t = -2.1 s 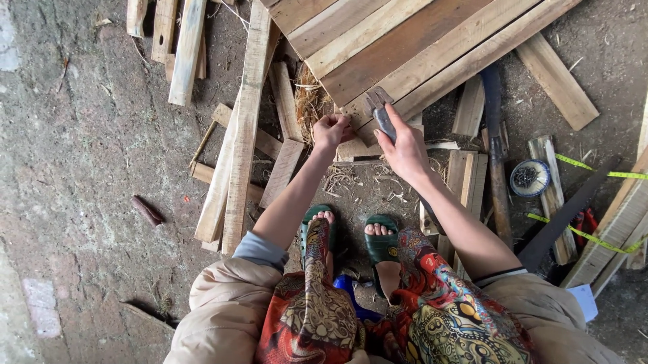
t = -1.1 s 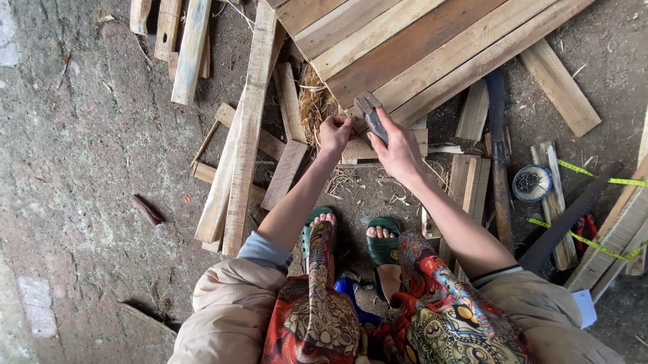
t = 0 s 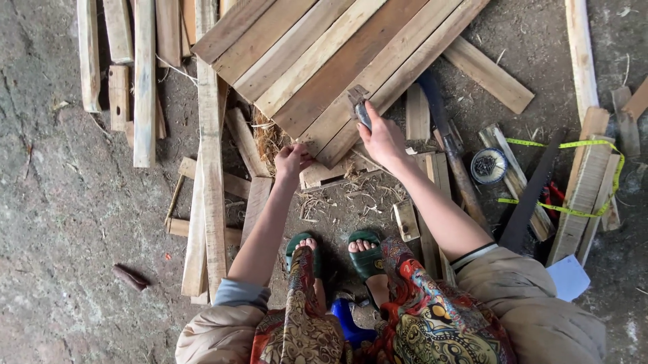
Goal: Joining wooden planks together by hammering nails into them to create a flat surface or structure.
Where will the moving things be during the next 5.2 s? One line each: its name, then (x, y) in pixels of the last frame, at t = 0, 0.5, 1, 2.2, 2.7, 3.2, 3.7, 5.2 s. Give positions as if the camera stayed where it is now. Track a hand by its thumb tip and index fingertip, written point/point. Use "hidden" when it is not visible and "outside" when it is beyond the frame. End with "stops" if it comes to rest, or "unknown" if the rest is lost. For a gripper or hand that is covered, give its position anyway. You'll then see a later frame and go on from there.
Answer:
claw hammer: (363, 114) (366, 115) (337, 133) (325, 128) (324, 131) (328, 132) (319, 140) (341, 139)
right hand: (361, 123)/(368, 102) (361, 128)/(365, 107) (330, 139)/(329, 115) (320, 138)/(317, 113) (320, 141)/(317, 117) (323, 140)/(321, 117) (316, 152)/(313, 129) (334, 147)/(335, 125)

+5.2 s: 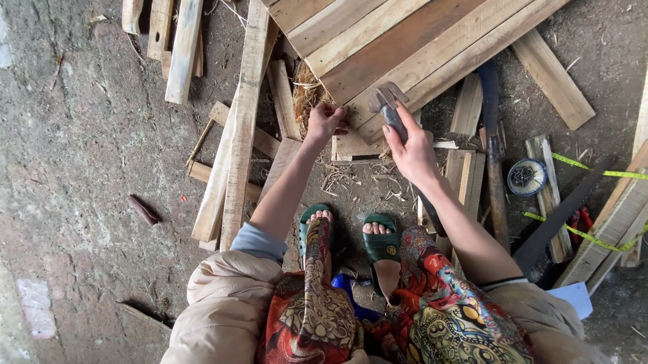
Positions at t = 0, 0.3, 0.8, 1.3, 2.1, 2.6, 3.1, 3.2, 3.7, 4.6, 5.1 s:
claw hammer: (394, 119) (401, 128) (400, 126) (401, 125) (409, 126) (389, 124) (383, 120) (383, 119) (378, 122) (374, 120) (371, 116)
left hand: (343, 107)/(338, 111) (344, 108)/(338, 112) (343, 108)/(337, 112) (347, 110)/(336, 112) (342, 107)/(339, 112) (346, 110)/(338, 112) (347, 111)/(338, 111) (346, 111)/(338, 111) (345, 114)/(334, 112) (349, 116)/(346, 121) (351, 115)/(347, 122)
right hand: (384, 127)/(390, 103) (390, 137)/(399, 117) (391, 134)/(400, 114) (391, 134)/(400, 113) (398, 134)/(406, 112) (382, 134)/(389, 115) (377, 127)/(382, 110) (376, 128)/(382, 110) (371, 131)/(376, 112) (369, 129)/(373, 110) (367, 123)/(370, 99)

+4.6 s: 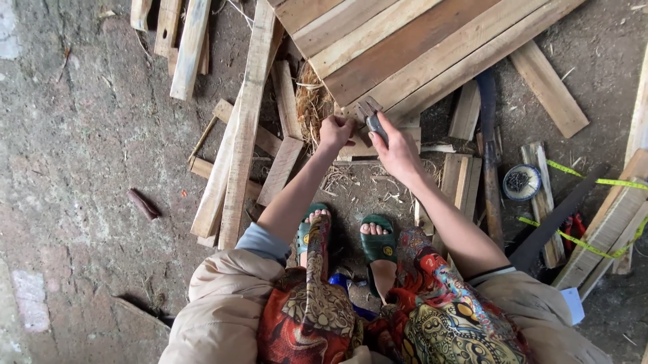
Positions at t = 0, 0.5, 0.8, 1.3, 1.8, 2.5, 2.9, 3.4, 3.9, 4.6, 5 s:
claw hammer: (376, 124) (371, 119) (377, 115) (393, 137) (402, 143) (401, 145) (396, 144) (385, 148) (393, 147) (466, 174) (472, 186)
left hand: (351, 119)/(347, 125) (352, 119)/(349, 126) (354, 120)/(349, 126) (357, 122)/(352, 124) (351, 121)/(345, 125) (359, 131)/(353, 135) (358, 132)/(356, 139) (359, 132)/(352, 135) (360, 134)/(355, 137) (361, 132)/(354, 135) (369, 131)/(354, 130)
right hand: (371, 134)/(375, 115) (369, 128)/(372, 104) (371, 126)/(375, 105) (385, 147)/(388, 127) (382, 151)/(388, 133) (381, 148)/(388, 131) (379, 149)/(385, 130) (375, 151)/(379, 128) (379, 151)/(383, 129) (431, 182)/(440, 162) (443, 194)/(452, 175)

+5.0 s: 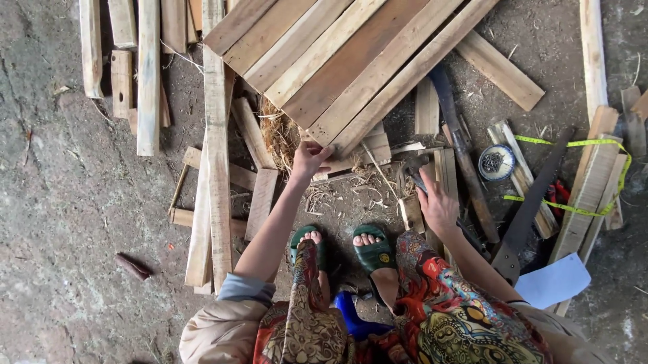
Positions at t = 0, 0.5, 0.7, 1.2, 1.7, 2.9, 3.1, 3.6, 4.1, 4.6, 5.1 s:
long narrow wooden plank: (424, 64) (424, 64) (424, 64) (424, 64) (415, 62) (413, 61) (412, 59) (413, 68) stops
left hand: (330, 146)/(318, 147) (331, 144)/(326, 144) (331, 144)/(326, 142) (323, 134)/(320, 135) (325, 134)/(317, 132) (320, 130)/(317, 130) (318, 131)/(316, 131) (298, 128)/(318, 133) (298, 129)/(318, 134) (300, 132)/(319, 136) (315, 136)/(319, 137)
right hand: (417, 188)/(421, 169) (423, 188)/(427, 170) (421, 190)/(428, 173) (408, 146)/(412, 140) (390, 82)/(390, 85) (388, 73)/(389, 79) (388, 73)/(388, 78) (393, 75)/(390, 81) (395, 73)/(391, 80) (389, 76)/(390, 83) (389, 75)/(391, 83)

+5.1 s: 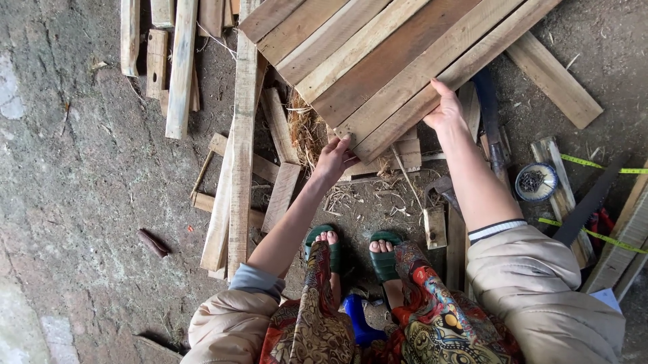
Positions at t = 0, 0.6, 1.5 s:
left hand: (345, 134)/(349, 134) (347, 126)/(347, 130) (328, 116)/(336, 122)
right hand: (432, 75)/(432, 83) (429, 77)/(430, 85) (454, 82)/(437, 89)

